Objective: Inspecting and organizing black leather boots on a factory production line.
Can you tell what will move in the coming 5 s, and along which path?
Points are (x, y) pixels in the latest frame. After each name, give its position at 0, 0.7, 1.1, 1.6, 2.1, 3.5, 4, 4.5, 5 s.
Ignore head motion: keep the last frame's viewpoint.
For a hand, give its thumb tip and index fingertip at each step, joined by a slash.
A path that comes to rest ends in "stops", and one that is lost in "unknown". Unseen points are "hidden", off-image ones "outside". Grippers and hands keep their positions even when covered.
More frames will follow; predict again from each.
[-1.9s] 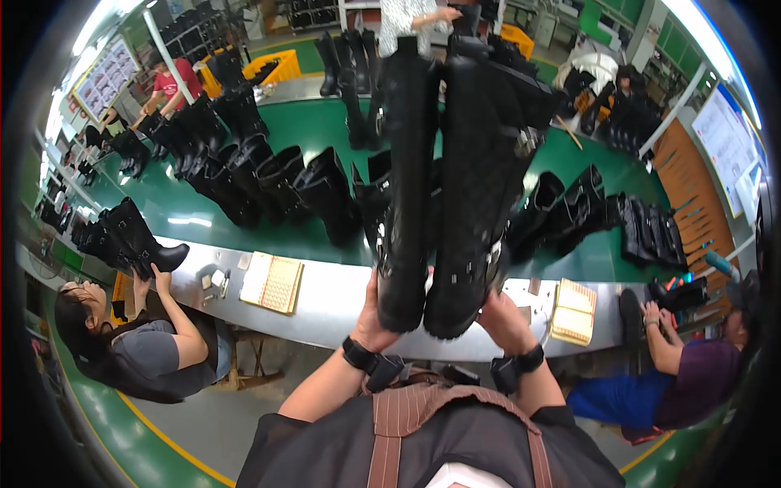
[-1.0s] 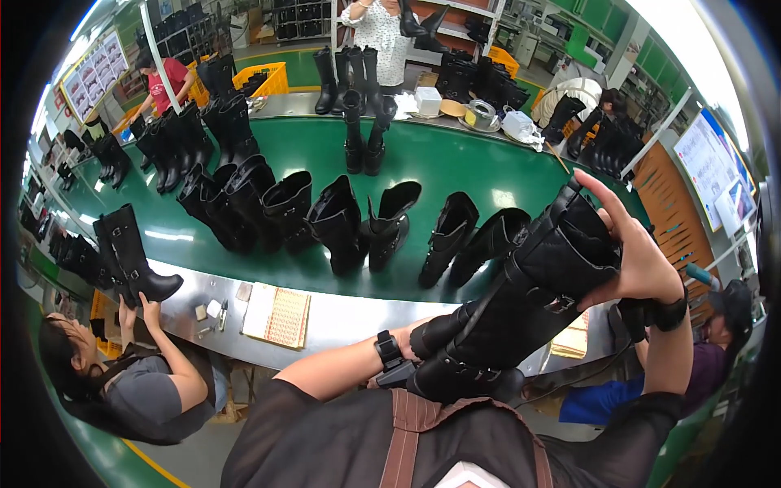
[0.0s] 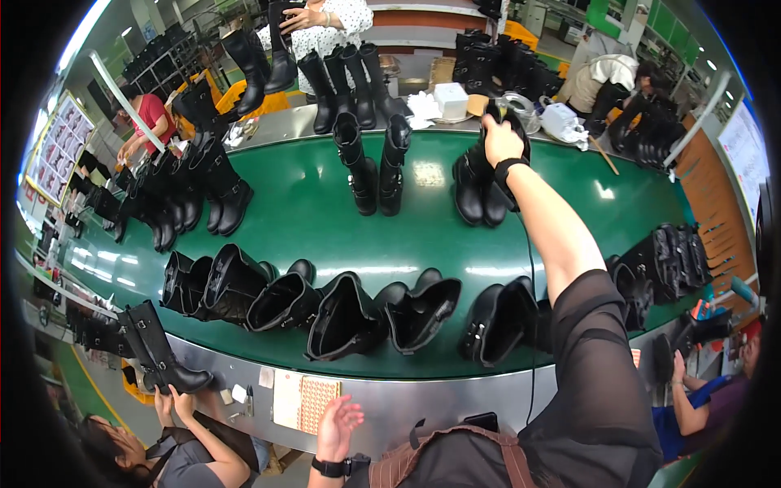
tall black buckled boot: (473, 181) (450, 171) (450, 171) (450, 171) (450, 171) (450, 171) hidden hidden hidden
tall black buckled boot: (498, 177) (472, 177) (472, 177) (472, 177) (472, 177) (472, 177) hidden hidden hidden
tall black quilted boot: (238, 287) (238, 287) (238, 287) (238, 287) (250, 288) (486, 464) (479, 465) (485, 466) (481, 473)
tall black quilted boot: (283, 301) (283, 301) (283, 301) (283, 301) (272, 290) (516, 432) (546, 439) (550, 447) (550, 447)
left hand: (338, 401)/(351, 397) (267, 369)/(268, 365) (198, 315)/(155, 286) (231, 327)/(200, 278) (240, 282)/(226, 281) outside outside/(448, 476) (448, 483)/(421, 457) (445, 485)/(417, 458)
right hand: (489, 132)/(486, 129) (551, 135)/(548, 121) (665, 315)/(660, 312) (648, 345)/(646, 344) (635, 357)/(635, 356) (545, 452)/(545, 415) (578, 432)/(586, 418) (507, 487)/(496, 487) (503, 487)/outside

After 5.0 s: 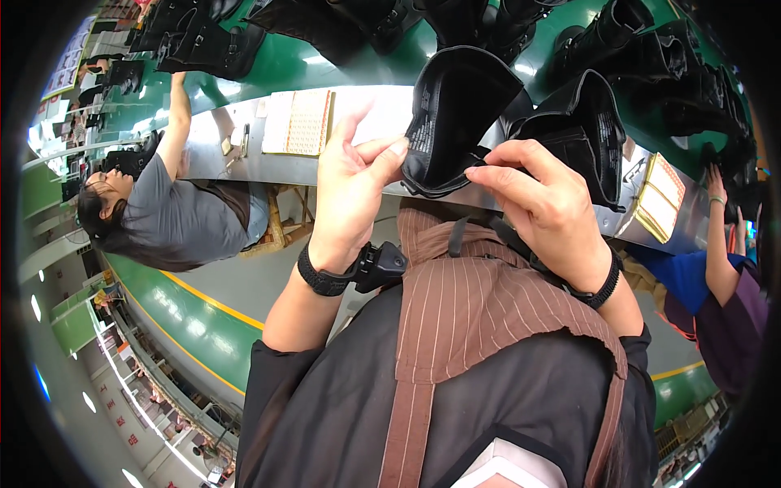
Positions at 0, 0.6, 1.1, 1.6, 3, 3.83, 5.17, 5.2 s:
tall black quilted boot: (459, 120) (426, 122) (396, 127) (394, 146) (406, 113) stops
tall black quilted boot: (574, 137) (574, 137) (574, 137) (574, 137) (578, 135) (568, 148) (555, 132) (556, 130)
left hand: (404, 145)/(375, 99) (381, 183)/(363, 136) (433, 179)/(425, 160) (429, 179)/(418, 171) (573, 75)/(570, 73) (494, 152)/(492, 144) (531, 183)/(526, 203) (519, 195)/(514, 210)
right hand: (497, 183)/(481, 171) (496, 188)/(502, 182) (445, 157)/(451, 161) (416, 192)/(424, 205) (612, 117)/(596, 131) (521, 198)/(514, 188) (515, 181)/(524, 152) (516, 183)/(525, 150)

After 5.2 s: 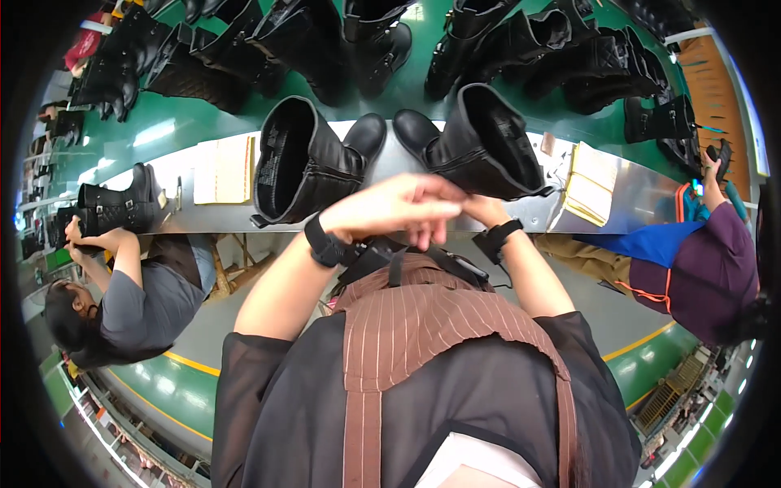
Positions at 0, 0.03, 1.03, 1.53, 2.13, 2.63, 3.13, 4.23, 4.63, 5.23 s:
tall black quilted boot: (311, 161) (311, 161) (295, 149) (300, 135) (388, 198) (445, 198) (339, 14) (361, 40) (357, 44) (348, 27)
tall black quilted boot: (476, 144) (476, 142) (546, 144) (557, 136) (516, 206) (558, 192) (501, 12) (508, 45) (509, 45) (507, 22)
left hand: (447, 206)/(447, 225) (438, 219)/(437, 233) (347, 177)/(361, 147) (348, 177)/(375, 147) (384, 146)/(386, 110) (367, 146)/(403, 142) (315, 153)/(361, 124) (318, 141)/(366, 113) (318, 152)/(361, 122) (309, 145)/(351, 117)
right hand: (442, 199)/(448, 168) (443, 200)/(448, 166) (509, 187)/(478, 167) (513, 189)/(489, 175) (520, 169)/(529, 109) (501, 140)/(466, 131) (546, 152)/(505, 130) (552, 144)/(517, 124) (550, 152)/(514, 135) (550, 147)/(512, 125)

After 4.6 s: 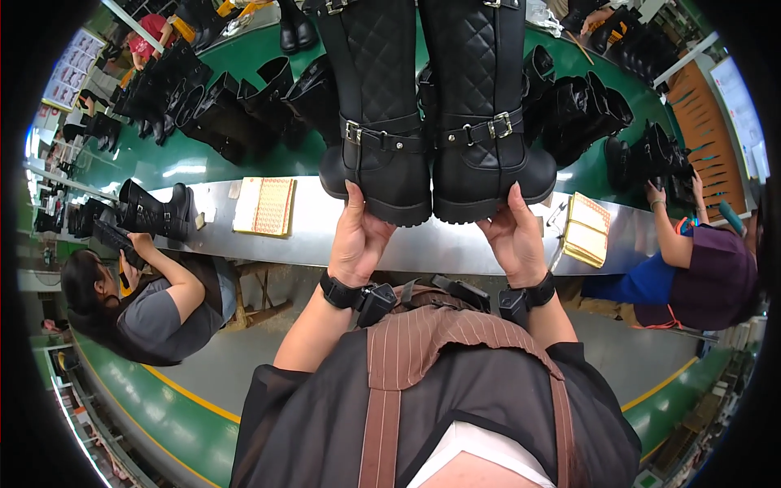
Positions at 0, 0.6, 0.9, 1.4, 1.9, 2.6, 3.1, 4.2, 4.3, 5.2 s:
tall black quilted boot: (378, 110) (372, 96) (365, 83) (363, 81) (366, 103) (435, 169) (440, 180) (349, 142) (352, 142) (357, 155)
tall black quilted boot: (480, 107) (477, 91) (472, 85) (477, 83) (475, 110) (474, 224) stops
left hand: (348, 183)/(379, 168) (341, 179)/(372, 164) (342, 192)/(367, 172) (345, 191)/(361, 170) (339, 194)/(368, 175) (379, 189)/(409, 187) (376, 193)/(406, 196) (348, 197)/(370, 193) (350, 198)/(372, 193) (348, 206)/(367, 203)
right hand: (517, 185)/(492, 176) (516, 180)/(489, 168) (499, 196)/(485, 178) (500, 193)/(486, 175) (494, 202)/(478, 185) (556, 164)/(564, 122) (709, 179)/(704, 176) (593, 249)/(595, 247) stops

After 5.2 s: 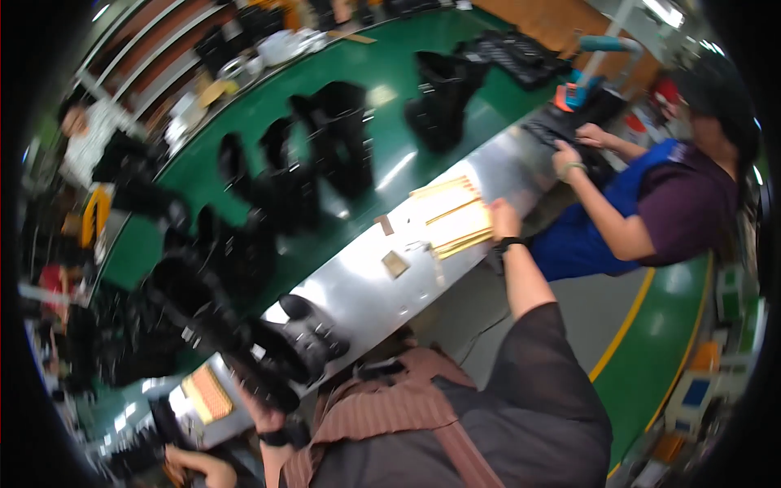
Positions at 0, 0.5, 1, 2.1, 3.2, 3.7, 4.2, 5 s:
tall black quilted boot: (220, 329) (245, 321) (270, 313) (212, 242) (188, 179) stops
tall black quilted boot: (299, 342) (299, 342) (299, 342) (275, 215) (199, 159) stops
tall black quilted boot: (108, 306) (108, 306) (108, 306) (108, 306) (126, 300) (78, 283) (92, 399) (205, 372)
tall black quilted boot: (118, 286) (118, 286) (118, 286) (118, 286) (133, 287) (85, 271) (104, 415) (248, 316)
right hand: (493, 206)/(495, 209) (263, 340)/(260, 330) (228, 371)/(214, 346) (274, 93)/(300, 5) (169, 169)/(158, 152) (240, 193)/(239, 188) (186, 345)/(172, 342) (258, 367)/(239, 315)

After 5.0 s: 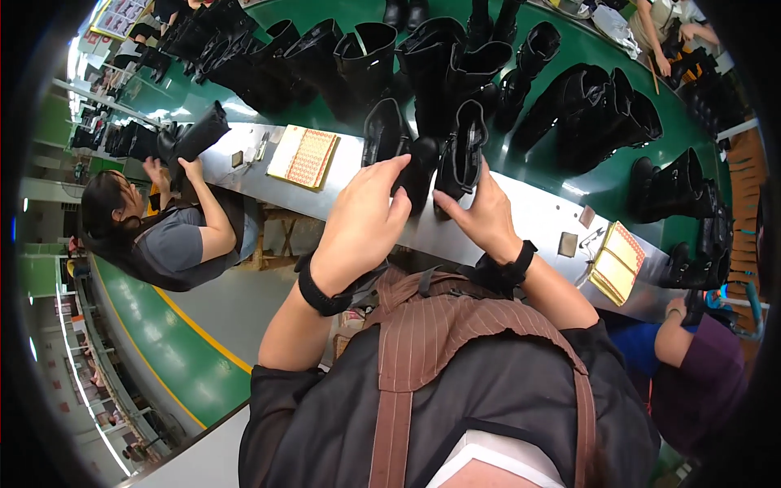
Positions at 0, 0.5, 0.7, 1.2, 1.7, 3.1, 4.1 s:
tall black quilted boot: (393, 149) (391, 158) (397, 163) (371, 165) (424, 235) (444, 87) (437, 97)
tall black quilted boot: (461, 152) (483, 182) (495, 190) (549, 204) (503, 258) (530, 108) (514, 131)
left hand: (402, 193)/(400, 155) (396, 216)/(347, 157) (422, 221)/(413, 190) (405, 194)/(418, 181) (424, 168)/(440, 157) (401, 172)/(433, 165) (410, 160)/(473, 165)
right hand: (438, 198)/(479, 148) (470, 229)/(492, 181) (447, 241)/(459, 212) (514, 235)/(501, 226) (529, 182)/(516, 162) (552, 204)/(529, 188) (506, 220)/(553, 168)

